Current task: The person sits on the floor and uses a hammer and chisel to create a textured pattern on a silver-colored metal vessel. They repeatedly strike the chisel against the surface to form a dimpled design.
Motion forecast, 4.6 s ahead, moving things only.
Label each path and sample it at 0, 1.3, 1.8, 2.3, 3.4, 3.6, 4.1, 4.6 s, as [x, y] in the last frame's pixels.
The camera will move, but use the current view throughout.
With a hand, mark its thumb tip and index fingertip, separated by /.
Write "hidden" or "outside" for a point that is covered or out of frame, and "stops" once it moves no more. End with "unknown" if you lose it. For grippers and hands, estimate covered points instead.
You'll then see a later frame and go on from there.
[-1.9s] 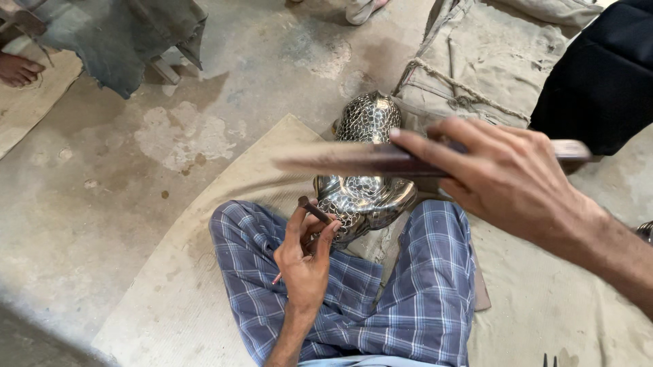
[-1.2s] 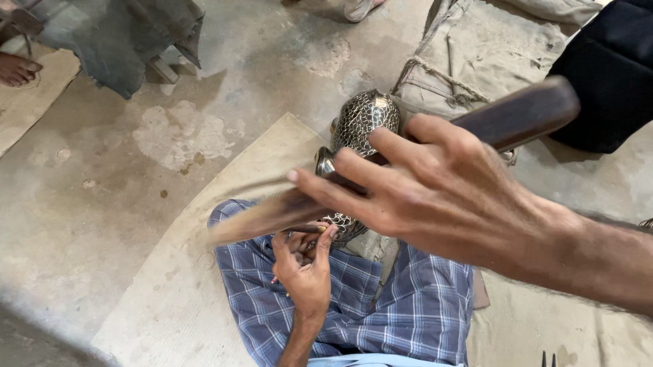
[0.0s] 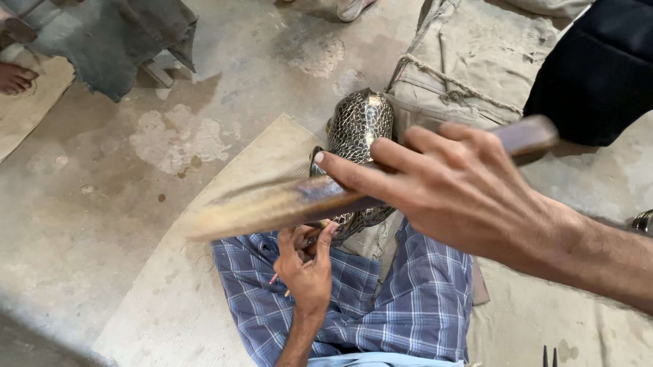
wooden mallet stick: [372, 187] [436, 193] [420, 190] [451, 211] [440, 206] [445, 187] [436, 167] [437, 159]
dark metal chisel: [314, 225] [334, 220] [343, 214] [361, 215] [312, 212] stops
left hand: [330, 228]/[300, 211] [338, 230]/[325, 208] [342, 230]/[339, 207] [348, 233]/[351, 213] [327, 224]/[307, 197] [324, 223]/[307, 196] [323, 223]/[303, 201] [326, 223]/[305, 202]
right hand: [392, 189]/[339, 163] [443, 196]/[407, 170] [456, 213]/[448, 169] [477, 223]/[463, 193] [453, 226]/[436, 183] [452, 206]/[427, 166] [436, 177]/[390, 150] [427, 165]/[375, 138]

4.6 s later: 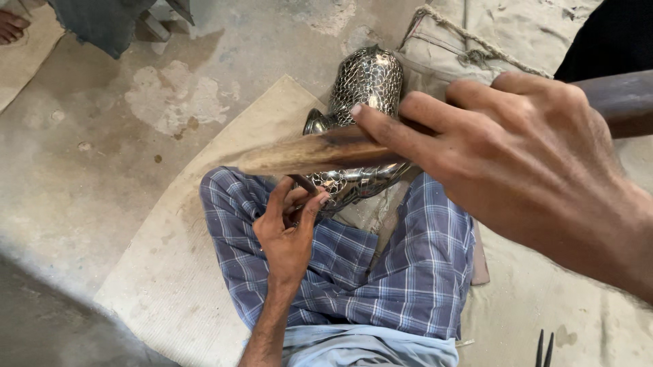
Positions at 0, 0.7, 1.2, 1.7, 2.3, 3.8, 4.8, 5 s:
wooden mallet stick: [439, 133] [439, 153] [452, 178] [447, 198] [399, 208] [513, 292] [457, 166] [425, 145]
dark metal chisel: [306, 185] [297, 215] [292, 233] hidden hidden [375, 228] [244, 196] [251, 182]
left hand: [317, 198]/[295, 175] [316, 205]/[296, 193] [309, 217]/[293, 206] [315, 221]/[308, 211] [314, 217]/[312, 205] [336, 222]/[379, 215] [269, 201]/[238, 184] [266, 190]/[253, 173]
right hand: [427, 139]/[367, 105] [398, 159]/[343, 130] [410, 185]/[353, 160] [382, 187]/[307, 179] [423, 209]/[369, 186] [471, 222]/[499, 219] [422, 200]/[431, 171] [397, 186]/[404, 145]

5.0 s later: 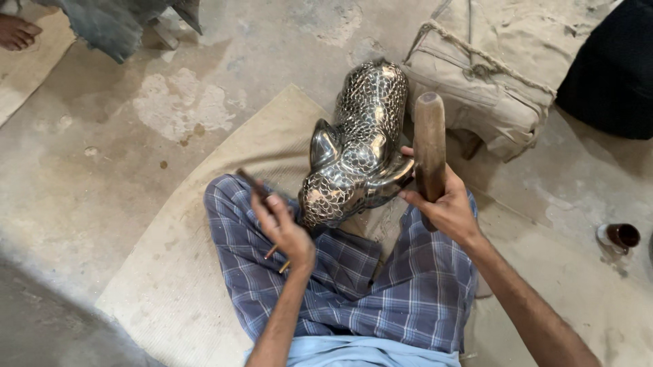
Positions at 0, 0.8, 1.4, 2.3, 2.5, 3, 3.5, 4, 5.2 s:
wooden mallet stick: [430, 155] [404, 140] [410, 163] [441, 154] [438, 148] [420, 165] [398, 201] [403, 204] [425, 195]
dark metal chisel: [257, 190] [249, 148] [276, 184] [297, 185] [300, 184] [294, 197] [289, 210] [285, 212] [287, 215]
patterned silver elephant-shaped vessel: [361, 141] [335, 128] [328, 126] stops
left hand: [271, 197]/[259, 181] [257, 158]/[254, 139] [298, 196]/[269, 167] [306, 195]/[295, 169] [306, 196]/[297, 171] [302, 206]/[295, 199] [306, 217]/[293, 195] [281, 209]/[289, 195] [302, 224]/[277, 207]
right hand: [401, 195]/[409, 155] [376, 175]/[382, 138] [413, 191]/[422, 154] [443, 175]/[405, 133] [437, 170]/[400, 131] [423, 169]/[371, 152] [417, 198]/[357, 196] [371, 217]/[307, 212] [414, 193]/[354, 210]

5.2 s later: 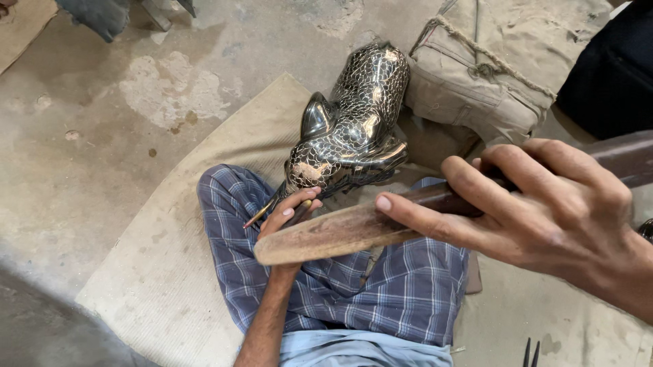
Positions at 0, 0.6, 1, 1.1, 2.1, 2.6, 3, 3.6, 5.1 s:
wooden mallet stick: [459, 201] [475, 208] [441, 181] [440, 182] [456, 142] [398, 114] [465, 114] [418, 115] [456, 173]
dark metal chisel: [298, 213] [309, 221] [279, 212] [279, 217] [294, 165] [292, 168] [300, 171] [312, 164] [351, 175]
left hand: [312, 222]/[288, 205] [317, 217]/[319, 210] [302, 202]/[284, 195] [303, 202]/[287, 198] [317, 177]/[285, 155] [320, 179]/[286, 159] [321, 179]/[288, 157] [328, 182]/[301, 150] [347, 192]/[358, 160]
right hand: [443, 198]/[385, 213] [454, 196]/[388, 228] [461, 196]/[424, 173] [463, 192]/[419, 181] [455, 173]/[446, 110] [433, 134]/[380, 78] [412, 126]/[356, 84] [435, 144]/[395, 79] [463, 188]/[465, 151]

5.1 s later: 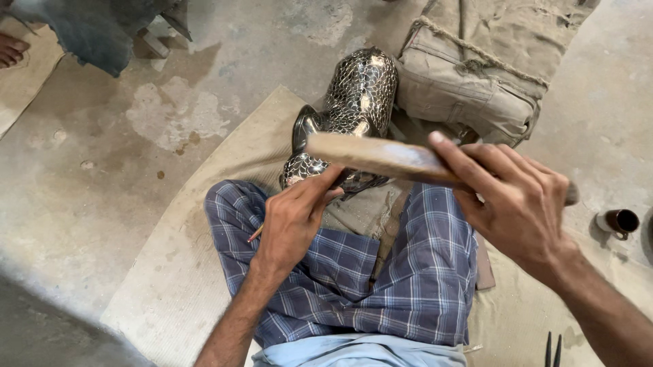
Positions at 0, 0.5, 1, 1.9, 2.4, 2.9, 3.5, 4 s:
wooden mallet stick: [439, 167] [451, 213] [448, 220] [395, 98] [375, 103] [341, 112] [364, 92] [384, 81]
dark metal chisel: [338, 178] [357, 191] [362, 203] [303, 160] [286, 168] [287, 173] [310, 157] [328, 150]
left hand: [336, 195]/[342, 163] [320, 202]/[352, 185] [330, 206]/[362, 191] [313, 183]/[299, 149] [310, 186]/[283, 159] [311, 190]/[281, 165] [318, 182]/[301, 147] [329, 179]/[323, 145]
right hand: [449, 180]/[442, 145] [459, 193]/[466, 172] [449, 200]/[457, 188] [445, 143]/[425, 73] [406, 131]/[368, 71] [381, 123]/[326, 68] [431, 123]/[399, 67] [446, 145]/[429, 93]

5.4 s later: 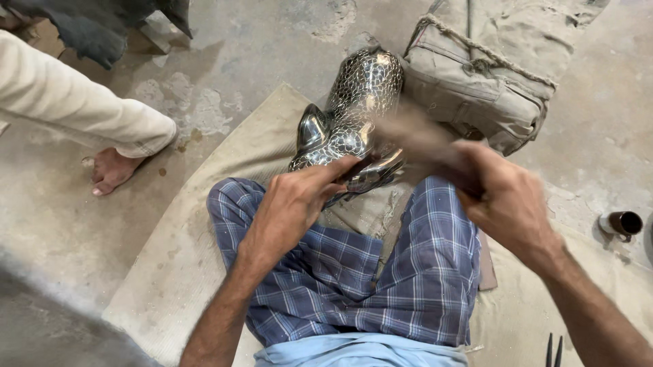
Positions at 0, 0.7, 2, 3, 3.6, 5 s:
wooden mallet stick: [444, 155] [402, 118] [455, 169] [435, 161] [492, 130] [462, 231]
dark metal chisel: [352, 170] [317, 177] [311, 185] [353, 166] [368, 172] [386, 206]
left hand: [340, 189]/[354, 154] [323, 192]/[313, 164] [323, 196]/[304, 173] [348, 188]/[351, 153] [349, 193]/[369, 162] [339, 191]/[389, 192]
right hand: [457, 183]/[458, 152] [449, 165]/[436, 96] [450, 164]/[413, 136] [466, 185]/[459, 153] [447, 194]/[459, 169] [423, 235]/[431, 228]

